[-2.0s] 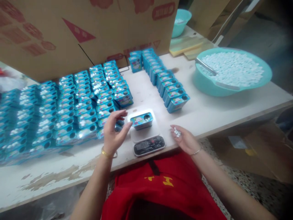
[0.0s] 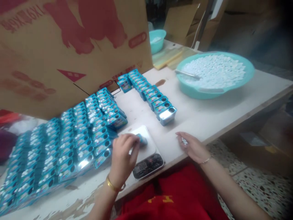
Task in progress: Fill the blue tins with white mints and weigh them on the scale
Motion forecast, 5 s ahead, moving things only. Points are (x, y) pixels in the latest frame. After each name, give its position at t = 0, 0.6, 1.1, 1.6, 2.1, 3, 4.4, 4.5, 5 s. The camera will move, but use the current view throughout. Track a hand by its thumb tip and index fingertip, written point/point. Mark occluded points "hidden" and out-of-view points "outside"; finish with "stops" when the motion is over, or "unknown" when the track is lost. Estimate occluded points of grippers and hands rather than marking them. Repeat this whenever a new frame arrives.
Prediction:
blue mint tin: (140, 141) (125, 92) (125, 86) stops
blue mint tin: (117, 120) (117, 120) (117, 120) (116, 119) (132, 137) (131, 143) (124, 90) (127, 89) (127, 90)
handful of white mints: (185, 141) (181, 140) (181, 139) (181, 143) (181, 148) (170, 156) (173, 141) stops
left hand: (140, 144)/(142, 142) (126, 93)/(124, 89) (120, 94)/(120, 90) (117, 121)/(115, 117) (132, 141)/(128, 141) (120, 156)/(116, 147) (126, 90)/(125, 86) (127, 88)/(126, 83) (118, 114)/(115, 112)
right hand: (180, 133)/(177, 134) (179, 131)/(175, 133) (176, 134)/(176, 133) (176, 136)/(174, 136) (178, 140)/(175, 141) (169, 148)/(165, 147) (172, 135)/(169, 136) (172, 134)/(169, 136) (172, 136)/(170, 137)

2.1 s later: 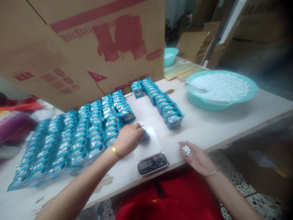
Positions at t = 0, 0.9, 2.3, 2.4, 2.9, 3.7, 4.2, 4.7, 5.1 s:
blue mint tin: (142, 133) (142, 137) (138, 93) stops
blue mint tin: (127, 115) (127, 115) (127, 115) (127, 115) (130, 114) (147, 137) (143, 138) stops
handful of white mints: (187, 150) (176, 154) (179, 142) (180, 142) (179, 144) (187, 155) (187, 157) (171, 144) (176, 147)
left hand: (143, 135)/(140, 136) (131, 147)/(128, 140) (140, 94)/(140, 90) (141, 92)/(140, 89) (131, 113)/(129, 111) (149, 139)/(146, 140) (122, 138)/(120, 133) (133, 143)/(134, 139) (138, 139)/(139, 140)
right hand: (184, 141)/(181, 143) (175, 147)/(171, 146) (179, 136)/(176, 138) (180, 135)/(176, 138) (179, 138)/(176, 140) (184, 147)/(182, 148) (185, 151)/(182, 149) (167, 137)/(166, 138) (142, 133)/(143, 134)

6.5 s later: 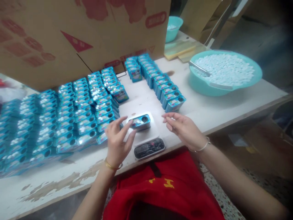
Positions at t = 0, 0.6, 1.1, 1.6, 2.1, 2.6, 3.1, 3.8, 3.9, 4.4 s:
blue mint tin: (140, 123) (142, 121) (138, 81) (137, 77) stops
blue mint tin: (119, 95) (119, 95) (120, 94) (121, 93) (139, 110) (141, 124) stops
handful of white mints: hidden hidden hidden hidden (179, 134) (183, 145) (179, 141) hidden hidden hidden
left hand: (135, 132)/(134, 122) (143, 127)/(143, 117) (140, 80)/(138, 77) (126, 86)/(123, 83) (139, 110)/(135, 112) (138, 126)/(134, 121) (122, 145)/(120, 144) (125, 141)/(124, 141) stops
right hand: (166, 118)/(164, 118) (163, 126)/(159, 127) (172, 127)/(168, 129) (172, 128)/(167, 129) (177, 129)/(175, 129) (183, 142)/(181, 140) (174, 140)/(171, 139) (143, 121)/(140, 118) (143, 120)/(139, 118) (172, 120)/(171, 119)

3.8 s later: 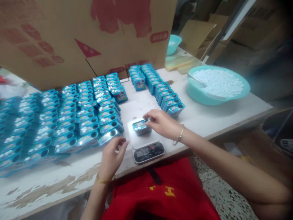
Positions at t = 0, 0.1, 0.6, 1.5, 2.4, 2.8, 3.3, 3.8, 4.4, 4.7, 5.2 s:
blue mint tin: (142, 126) (142, 126) (142, 126) (140, 127) (144, 125) (144, 125) (144, 125) (144, 125) (146, 105) (140, 86) (140, 85)
left hand: (127, 143)/(126, 142) (127, 144)/(125, 143) (126, 145)/(125, 145) (133, 135)/(133, 131) (139, 137)/(139, 128) (133, 133)/(132, 123) (134, 133)/(133, 124) (138, 136)/(133, 121) (145, 108)/(140, 103) (140, 90)/(137, 86) (140, 86)/(137, 82)
right hand: (146, 123)/(143, 121) (146, 123)/(143, 121) (173, 124)/(172, 123) (142, 124)/(142, 124) (175, 132)/(175, 134) (176, 133)/(176, 134) (177, 133)/(177, 134) (176, 133)/(176, 134) (177, 131)/(175, 135) stops

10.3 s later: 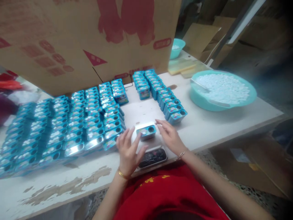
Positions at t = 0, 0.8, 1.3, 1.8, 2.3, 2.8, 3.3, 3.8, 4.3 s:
blue mint tin: (146, 132) (146, 132) (146, 132) (146, 132) (146, 132) (148, 104) (145, 95) stops
blue mint tin: (121, 97) (121, 97) (121, 97) (121, 97) (121, 97) (121, 97) (121, 95) (135, 113) (146, 132)
left hand: (145, 145)/(142, 134) (141, 139)/(141, 133) (130, 158)/(131, 153) (132, 154)/(133, 149) (137, 153)/(138, 147) (149, 106)/(148, 100) (129, 91)/(126, 89) (138, 112)/(135, 112) (147, 139)/(141, 135)
right hand: (159, 126)/(154, 121) (205, 101)/(204, 96) (210, 95)/(217, 98) (226, 82)/(229, 84) (152, 128)/(154, 129) (177, 139)/(176, 138) (177, 142)/(176, 143) (176, 142)/(174, 142) (179, 148)/(177, 147)

